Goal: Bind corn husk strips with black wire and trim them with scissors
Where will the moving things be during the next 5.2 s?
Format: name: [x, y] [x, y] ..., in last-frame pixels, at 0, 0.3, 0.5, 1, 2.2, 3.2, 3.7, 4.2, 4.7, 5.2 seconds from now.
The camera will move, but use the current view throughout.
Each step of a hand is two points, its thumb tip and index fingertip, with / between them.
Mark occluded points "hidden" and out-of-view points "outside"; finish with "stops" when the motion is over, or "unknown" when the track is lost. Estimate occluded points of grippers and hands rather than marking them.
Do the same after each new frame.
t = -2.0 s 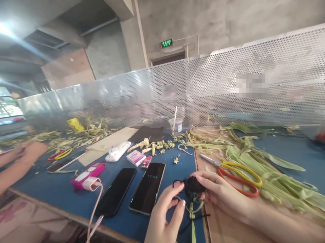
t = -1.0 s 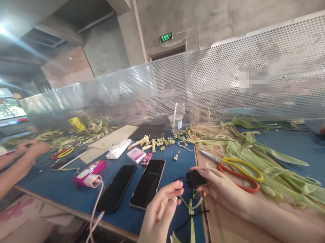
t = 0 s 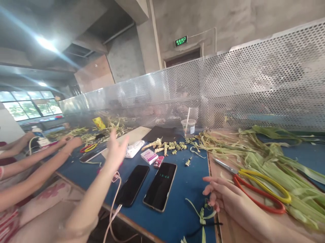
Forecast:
knotted green corn husk strip: [203, 217] [203, 217] [203, 217] [203, 217] [203, 209] [222, 190] [217, 185] [208, 179] [211, 174] [215, 179]
short black wire piece: [206, 225] [206, 225] [206, 225] [206, 225] [200, 217] [218, 182] hidden hidden hidden [209, 172]
left hand: [128, 135]/[115, 128] [194, 175]/[202, 174] [201, 163]/[205, 165] [204, 161]/[207, 164] [205, 164]/[207, 166] [218, 187]/[218, 180] [217, 181]/[218, 182] [211, 174]/[213, 178] [206, 170]/[206, 176] [207, 165]/[205, 166]
right hand: [213, 181]/[204, 179] [213, 185]/[207, 185] [218, 180]/[214, 182] [220, 202]/[214, 200] [210, 210]/[214, 215] [221, 177]/[220, 186] [221, 178]/[222, 186] [218, 183]/[218, 186] [219, 180]/[216, 186] [216, 180]/[215, 183]

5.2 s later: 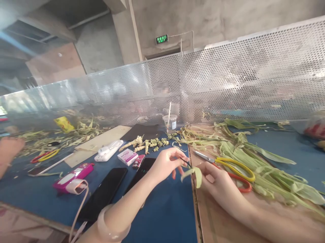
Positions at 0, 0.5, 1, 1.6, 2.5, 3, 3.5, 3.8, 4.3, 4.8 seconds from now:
knotted green corn husk strip: [195, 172] [195, 169] [198, 173] [196, 182] [191, 184] [189, 187] [187, 187] [188, 187] [184, 187] [183, 187]
short black wire piece: [189, 165] [193, 164] hidden hidden [188, 178] [186, 179] [188, 179] [189, 178] hidden hidden
left hand: [187, 159]/[185, 160] [193, 170]/[196, 162] [193, 168]/[194, 169] [190, 174]/[193, 175] [190, 174]/[186, 172] [189, 179]/[186, 178] stops
right hand: [196, 173]/[194, 176] [199, 167]/[198, 171] [197, 170]/[194, 171] [195, 174]/[193, 177] [198, 177]/[191, 175] [199, 181]/[186, 173] [193, 184]/[197, 191] [193, 183]/[195, 190] [192, 191]/[192, 197] [193, 178]/[189, 182]

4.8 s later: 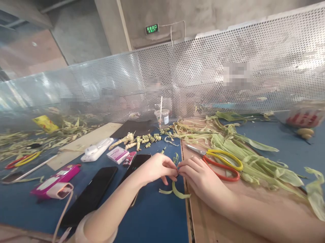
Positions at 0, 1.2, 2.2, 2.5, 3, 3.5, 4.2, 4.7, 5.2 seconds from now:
knotted green corn husk strip: [174, 182] [174, 180] [174, 179] [174, 179] [173, 179] [175, 180] [178, 181] [181, 182] [179, 179]
left hand: [179, 174]/[178, 174] [177, 171]/[175, 171] [176, 170]/[175, 171] [177, 170]/[175, 171] [176, 167]/[174, 169] [174, 168]/[173, 168] [176, 176]/[177, 171] [176, 175]/[178, 171] [173, 173]/[175, 170]
right hand: [184, 173]/[180, 177] [178, 175]/[176, 180] [181, 173]/[178, 178] [177, 172]/[178, 176] [173, 171]/[178, 173] [173, 170]/[179, 174] [178, 171]/[181, 175] stops

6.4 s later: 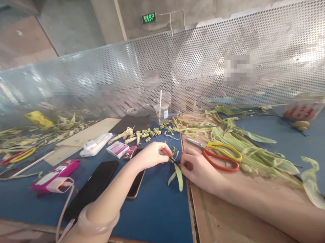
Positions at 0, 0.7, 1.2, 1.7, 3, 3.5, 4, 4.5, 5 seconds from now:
knotted green corn husk strip: [177, 167] [177, 164] [178, 163] [178, 164] [179, 159] [181, 163] [182, 160] [180, 151] [174, 152]
short black wire piece: [175, 162] [174, 159] [173, 160] [174, 158] hidden hidden [181, 151] [183, 149] [183, 152]
left hand: [167, 160]/[171, 158] [168, 153]/[166, 150] [166, 154]/[164, 150] [170, 157]/[172, 156] [176, 146]/[174, 152] [179, 153]/[176, 157] [180, 154]/[180, 151] [182, 154]/[184, 148] [183, 151]/[186, 151]
right hand: [184, 166]/[185, 170] [186, 168]/[187, 172] [183, 165]/[186, 170] [178, 163]/[175, 161] [185, 159]/[180, 165] [185, 162]/[179, 164] [185, 156]/[182, 157] [189, 153]/[186, 155] [188, 153]/[185, 155]

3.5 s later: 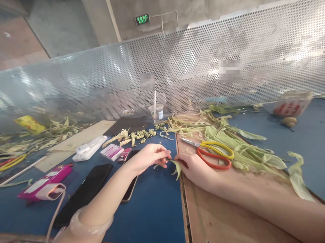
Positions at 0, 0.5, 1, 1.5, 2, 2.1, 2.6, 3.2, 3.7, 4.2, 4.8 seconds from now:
knotted green corn husk strip: [175, 163] [175, 161] [172, 152] [167, 153] [173, 159] [172, 160] [172, 159] [172, 158] [171, 157] [174, 158] [173, 145]
left hand: [172, 153]/[170, 158] [173, 155]/[174, 151] [175, 155]/[177, 148] [175, 152]/[179, 151] [173, 148]/[174, 153] [173, 148]/[174, 152] [173, 150]/[174, 154] [173, 147]/[173, 151] [175, 150]/[171, 154] [174, 154]/[177, 152] [176, 151]/[173, 150]
right hand: [178, 162]/[173, 165] [178, 157]/[175, 158] [181, 153]/[178, 155] [180, 153]/[177, 155] [183, 149]/[177, 147] [180, 152]/[174, 151] [178, 158]/[172, 155] [176, 156]/[174, 158] [175, 159]/[174, 160] [177, 156]/[177, 159] [179, 154]/[179, 154]

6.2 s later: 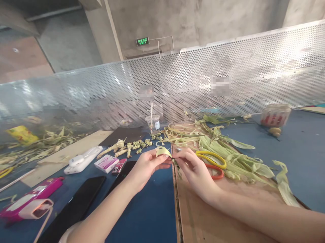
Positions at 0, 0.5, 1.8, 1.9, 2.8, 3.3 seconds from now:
knotted green corn husk strip: [168, 154] [163, 163] [168, 171] [168, 173] [174, 186] [175, 186]
short black wire piece: [173, 159] [170, 163] [172, 169] [173, 171] [176, 178] [176, 175]
left hand: [168, 157]/[170, 157] [170, 161]/[170, 160] [171, 174]/[172, 168] [171, 177]/[172, 171] [176, 178]/[175, 180] [175, 175]/[172, 177]
right hand: [179, 160]/[173, 159] [178, 163]/[171, 165] [178, 173]/[174, 166] [179, 175]/[173, 166] [180, 180]/[176, 178] [182, 180]/[179, 179]

